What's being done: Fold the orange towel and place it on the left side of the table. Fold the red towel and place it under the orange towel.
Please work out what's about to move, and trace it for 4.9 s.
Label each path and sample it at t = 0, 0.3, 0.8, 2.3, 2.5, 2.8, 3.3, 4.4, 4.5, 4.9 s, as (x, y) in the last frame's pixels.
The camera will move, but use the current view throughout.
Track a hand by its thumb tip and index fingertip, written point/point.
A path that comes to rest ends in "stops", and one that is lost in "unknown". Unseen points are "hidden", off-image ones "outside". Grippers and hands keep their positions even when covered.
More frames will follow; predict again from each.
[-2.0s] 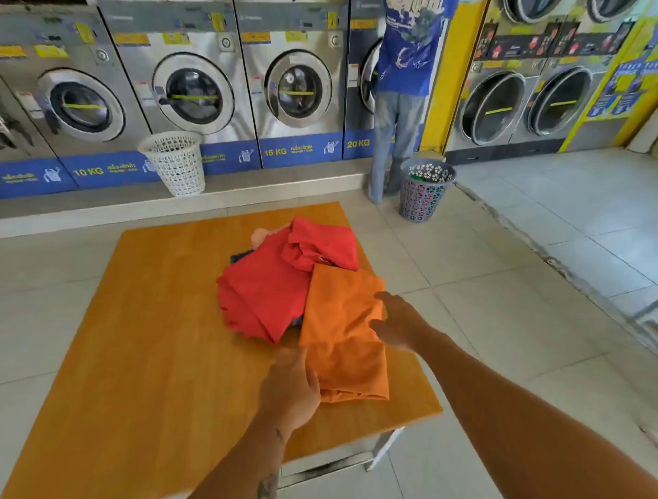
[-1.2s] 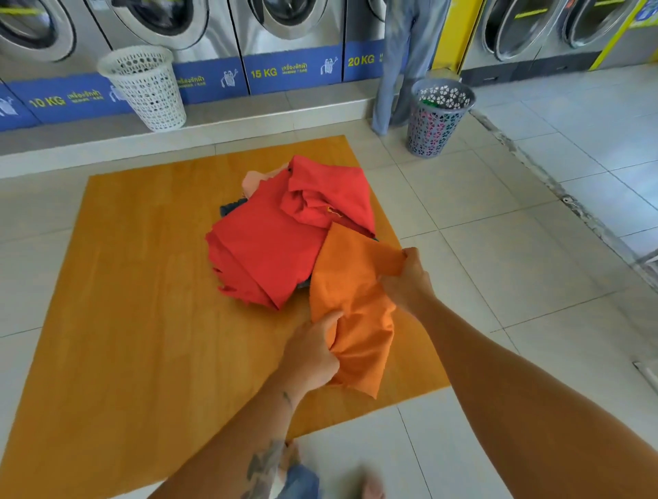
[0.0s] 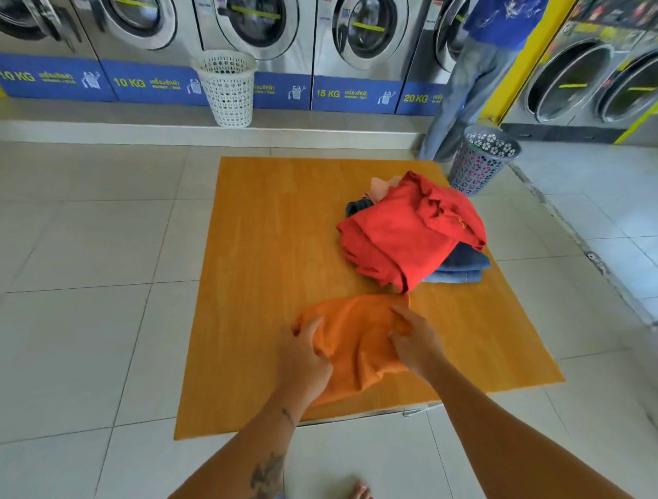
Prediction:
orange cloth: (355, 342) (345, 339) (291, 265) (265, 173) stops
small red cloth: (448, 210) (448, 210) (448, 210) (448, 210) (448, 210) (448, 210) (448, 205) (425, 215) stops
left hand: (319, 352)/(321, 316) (297, 329)/(307, 302) (245, 256)/(253, 232) (276, 176)/(287, 168) (321, 202)/(330, 195) (378, 216)/(372, 200) (456, 198)/(434, 183) (416, 198)/(404, 185) (416, 203)/(406, 185) (395, 207)/(385, 182)
right hand: (395, 334)/(390, 305) (389, 333)/(380, 303) (341, 251)/(333, 227) (326, 208)/(328, 188) (379, 221)/(376, 199) (436, 235)/(431, 210) (476, 205)/(477, 204) (454, 198)/(455, 187) (456, 197)/(455, 186) (453, 205)/(445, 185)

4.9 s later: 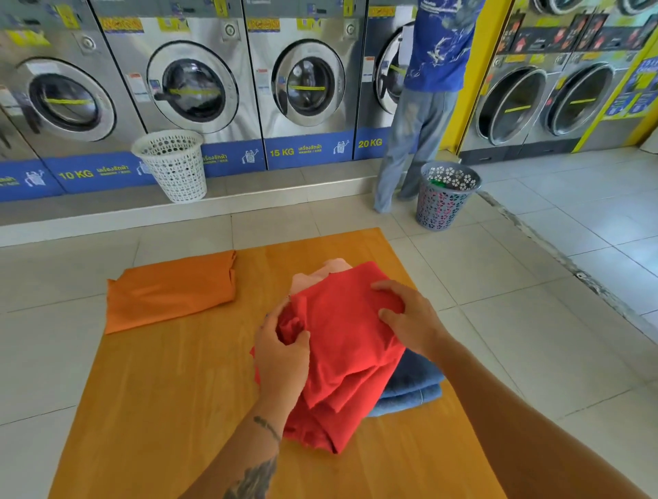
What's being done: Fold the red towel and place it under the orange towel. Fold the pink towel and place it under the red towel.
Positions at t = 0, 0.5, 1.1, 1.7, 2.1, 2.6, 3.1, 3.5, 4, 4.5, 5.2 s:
small red cloth: (344, 329) (188, 329) (160, 351) (169, 354) (165, 341) stops
large red cloth: (327, 417) (327, 417) (327, 417) (327, 417) (327, 417) (337, 362) (300, 385) (149, 434) (146, 454) (143, 417) (143, 417)
pink cloth: (314, 276) (314, 276) (314, 276) (314, 276) (314, 276) (314, 276) (314, 276) (314, 276) (314, 276) (314, 276) (351, 319)
left hand: (308, 329)/(291, 298) (127, 325)/(112, 295) (104, 373)/(98, 336) (116, 355)/(120, 328) (261, 345)/(261, 313) (307, 365)/(294, 314) (256, 379)/(262, 334) (108, 395)/(139, 359) (120, 435)/(141, 395) (268, 346)/(273, 318) (331, 285)/(330, 276)
right hand: (383, 313)/(370, 287) (220, 303)/(212, 274) (204, 366)/(215, 330) (213, 367)/(219, 335) (364, 335)/(365, 312) (367, 324)/(371, 298) (343, 338)/(322, 311) (217, 416)/(215, 378) (222, 433)/(228, 393) (383, 356)/(394, 330) (395, 313)/(401, 297)

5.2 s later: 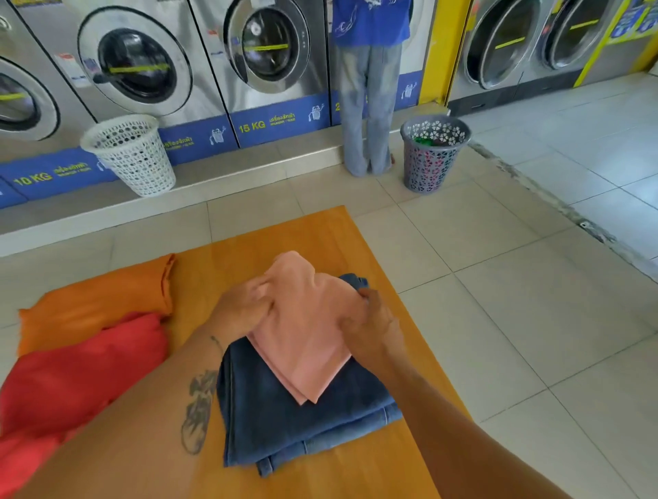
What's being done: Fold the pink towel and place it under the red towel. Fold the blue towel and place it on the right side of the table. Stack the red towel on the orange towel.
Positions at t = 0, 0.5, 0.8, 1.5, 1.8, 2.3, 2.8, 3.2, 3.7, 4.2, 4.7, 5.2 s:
pink cloth: (305, 324) (282, 338) (195, 355) outside outside outside outside stops
folded blue jeans: (298, 406) (298, 406) (298, 406) (298, 406) (298, 406) (298, 406) (298, 406) (306, 366) (286, 294) (284, 275) (291, 273) (291, 273)
left hand: (275, 288)/(278, 275) (235, 330)/(237, 300) (140, 391)/(92, 344) outside outside outside (185, 479)/(184, 415) (302, 445)/(283, 384) (276, 345)/(264, 306) (273, 319)/(262, 283) (181, 385)/(187, 350) outside
right hand: (348, 318)/(358, 295) (318, 347)/(308, 296) (216, 380)/(158, 325) outside outside outside (338, 419)/(343, 367) (368, 417)/(368, 348) (331, 325)/(338, 274) (328, 300)/(336, 259) (287, 335)/(285, 301) (164, 428)/(167, 395)

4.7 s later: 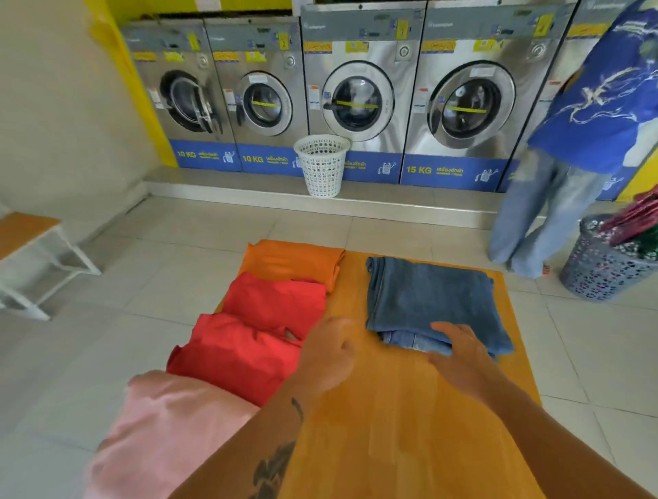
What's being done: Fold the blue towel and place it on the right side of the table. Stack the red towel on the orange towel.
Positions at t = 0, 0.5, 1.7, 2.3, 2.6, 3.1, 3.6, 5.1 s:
small red cloth: (276, 303) (276, 303) (276, 305) (290, 252) (296, 263) (285, 288) stops
large red cloth: (236, 355) (236, 355) (236, 355) (236, 355) (236, 355) (247, 363) (246, 360) (301, 263)
left hand: (345, 341)/(354, 321) (204, 337)/(216, 316) (252, 297)/(260, 277) (264, 235)/(271, 220) (263, 256)/(270, 244) (232, 318)/(238, 306) (225, 337)/(240, 313) (246, 251)/(250, 235)
right hand: (429, 352)/(434, 325) (324, 363)/(329, 344) (290, 302)/(316, 291) (312, 248)/(333, 229) (321, 263)/(340, 251) (303, 335)/(313, 327) (264, 362)/(280, 326) (328, 262)/(348, 246)

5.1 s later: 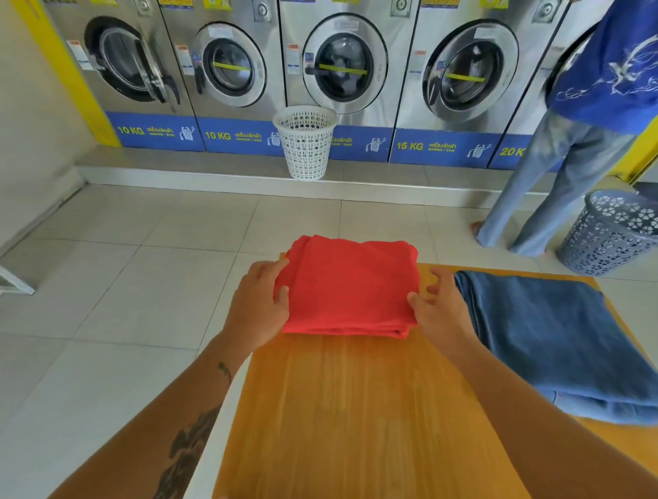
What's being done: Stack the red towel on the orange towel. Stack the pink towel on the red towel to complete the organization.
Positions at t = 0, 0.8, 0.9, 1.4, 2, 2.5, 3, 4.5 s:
large red cloth: (350, 285) (350, 268) stops
pink cloth: hidden outside outside outside (388, 372) (357, 263) (354, 280) (354, 280)
left hand: (285, 284)/(286, 257) outside outside outside/(238, 472) (325, 333)/(327, 285) (308, 232)/(316, 207) (313, 229)/(329, 206) (361, 267)/(355, 242)
right hand: (411, 292)/(433, 266) outside outside outside (441, 347)/(428, 312) (408, 248)/(395, 224) (380, 244)/(378, 224) (377, 258)/(384, 237)

